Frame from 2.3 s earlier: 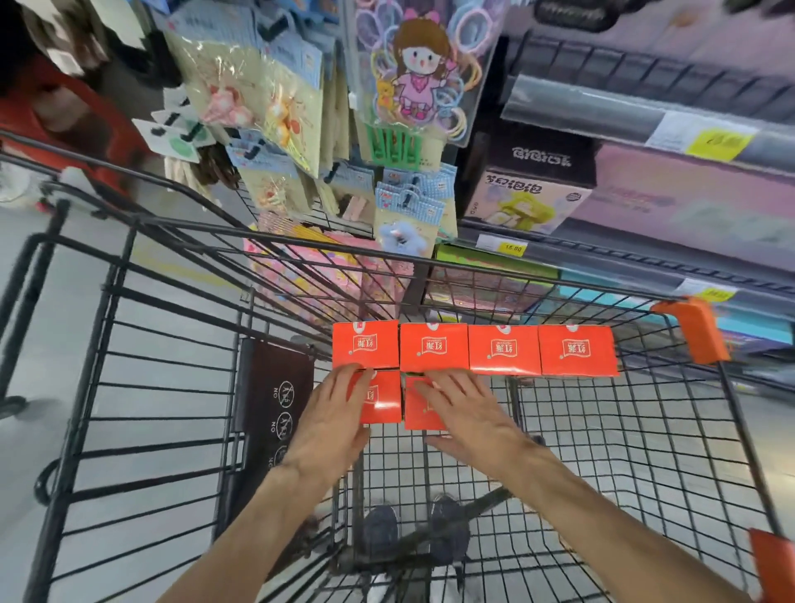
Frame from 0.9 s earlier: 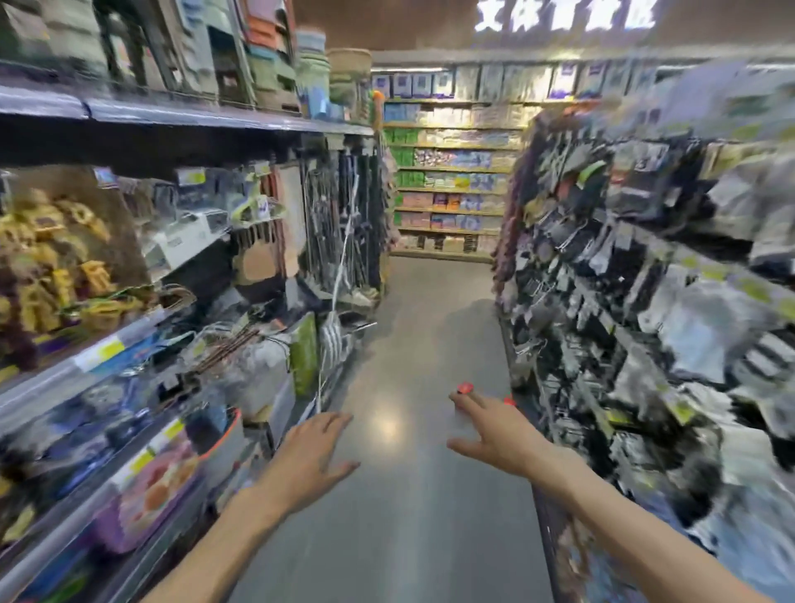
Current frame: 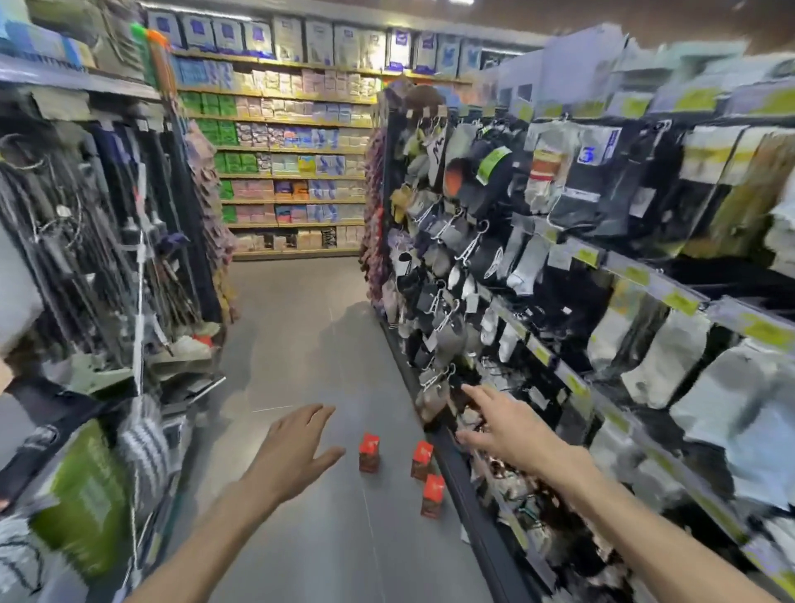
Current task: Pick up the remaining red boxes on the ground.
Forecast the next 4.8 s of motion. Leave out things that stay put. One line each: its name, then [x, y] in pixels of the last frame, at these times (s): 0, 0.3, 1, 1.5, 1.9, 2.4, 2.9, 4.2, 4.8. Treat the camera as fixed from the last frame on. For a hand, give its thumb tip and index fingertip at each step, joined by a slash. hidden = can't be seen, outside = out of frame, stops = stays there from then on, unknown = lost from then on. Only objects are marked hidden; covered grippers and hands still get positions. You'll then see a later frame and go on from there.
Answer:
red box: [369, 453] [369, 453] [369, 453] [369, 453] [371, 446] [361, 447] [345, 446] [212, 359] outside
red box: [422, 460] [422, 460] [422, 460] [422, 460] [422, 460] [421, 457] [426, 468] [250, 304] outside
left hand: [343, 448]/[332, 409] [362, 367]/[353, 349] [364, 345]/[358, 337] [371, 412]/[360, 402] [381, 442]/[359, 435] [365, 444]/[358, 432] [352, 441]/[342, 431] [229, 342]/[184, 331] unknown
right hand: [456, 432]/[463, 386] [435, 358]/[442, 333] [398, 338]/[402, 330] [397, 397]/[399, 395] [398, 437]/[401, 432] [404, 434]/[420, 437] [406, 448]/[425, 445] [267, 295]/[240, 284] outside

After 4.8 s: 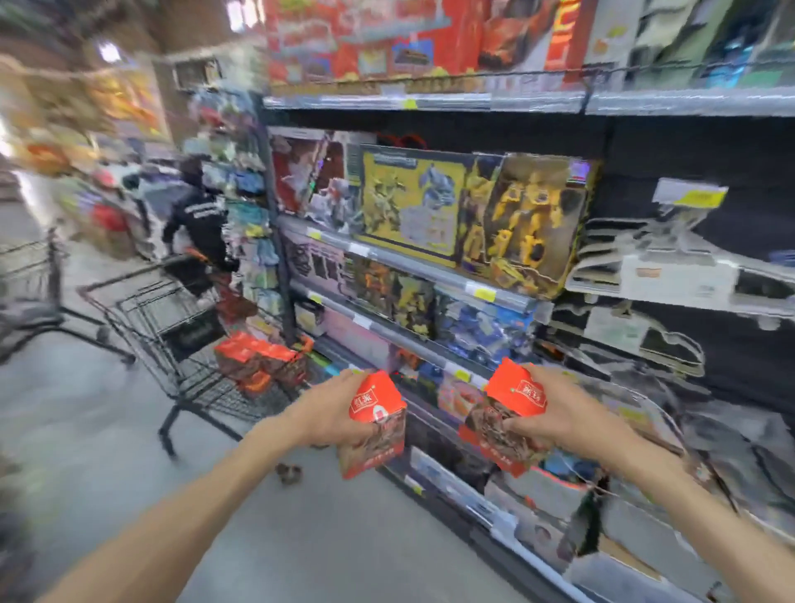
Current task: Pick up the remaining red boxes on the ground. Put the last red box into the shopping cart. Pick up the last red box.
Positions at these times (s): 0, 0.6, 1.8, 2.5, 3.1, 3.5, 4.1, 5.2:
red box: [374, 423] [143, 358] [205, 283] [256, 355] [256, 362] [255, 361] [239, 326] hidden
red box: [509, 415] [244, 318] [234, 280] [266, 347] [266, 358] [266, 359] [250, 329] hidden
left hand: [377, 430]/[373, 375] [147, 349]/[130, 321] [198, 283]/[208, 272] [246, 355]/[264, 344] [243, 365]/[259, 352] [241, 364]/[256, 350] [243, 326]/[258, 316] [331, 359]/[388, 355]
right hand: [498, 426]/[515, 376] [235, 316]/[235, 297] [222, 281]/[242, 270] [255, 350]/[277, 343] [258, 371]/[274, 356] [266, 376]/[273, 361] [258, 334]/[276, 327] [291, 422]/[331, 429]

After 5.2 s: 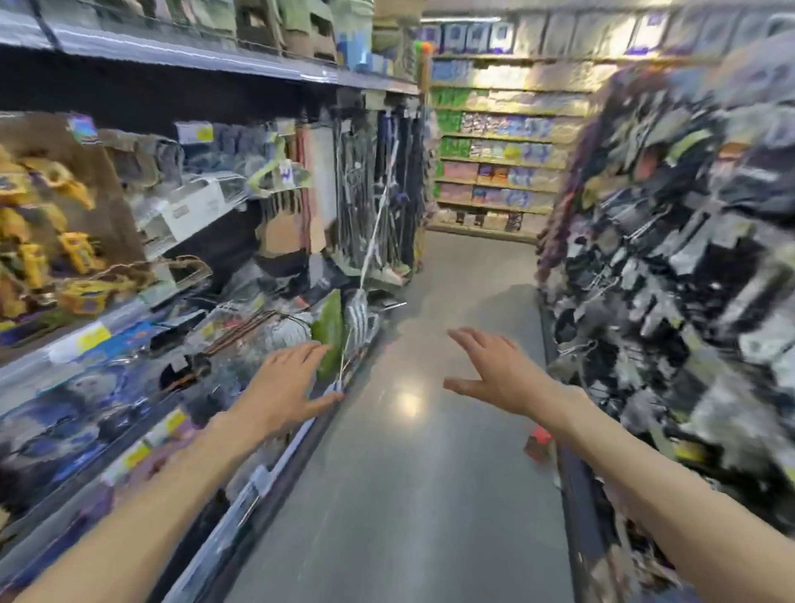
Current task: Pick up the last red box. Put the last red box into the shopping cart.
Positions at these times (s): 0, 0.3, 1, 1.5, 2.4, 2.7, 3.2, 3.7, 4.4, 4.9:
red box: [539, 443] [539, 443] [539, 443] [539, 443] [541, 441] [546, 454] [525, 358] [515, 255] [432, 217] [377, 298]
left hand: [346, 391]/[329, 344] [415, 326]/[406, 293] [491, 276]/[489, 263] [505, 289]/[502, 282] [494, 391]/[491, 386] [486, 403]/[483, 399] [487, 335]/[484, 331] [480, 242]/[474, 234] [423, 231]/[403, 219] [438, 340]/[403, 345]
right hand: [444, 380]/[451, 328] [512, 329]/[524, 292] [551, 288]/[563, 269] [553, 303]/[563, 296] [529, 418]/[553, 427] [531, 432]/[551, 440] [520, 343]/[528, 338] [517, 244]/[517, 237] [451, 210]/[429, 195] [419, 276]/[382, 263]

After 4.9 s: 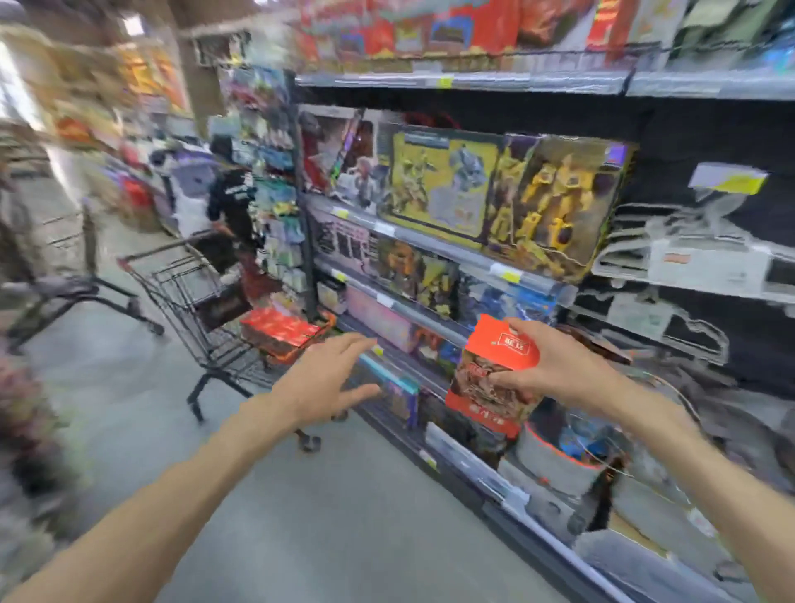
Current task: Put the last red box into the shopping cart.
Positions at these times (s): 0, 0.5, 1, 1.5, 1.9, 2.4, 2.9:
red box: [494, 374] [247, 294] [158, 243] [155, 215] [199, 217] [220, 260] [231, 320]
left hand: [380, 385]/[373, 340] [159, 324]/[145, 296] [80, 276]/[61, 256] [98, 231]/[94, 220] [164, 224]/[168, 215] [201, 257]/[212, 250] [209, 291]/[220, 281]
right hand: [487, 380]/[497, 331] [234, 290]/[239, 263] [147, 234]/[151, 213] [140, 207]/[154, 192] [182, 210]/[202, 200] [209, 257]/[229, 250] [221, 322]/[237, 313]

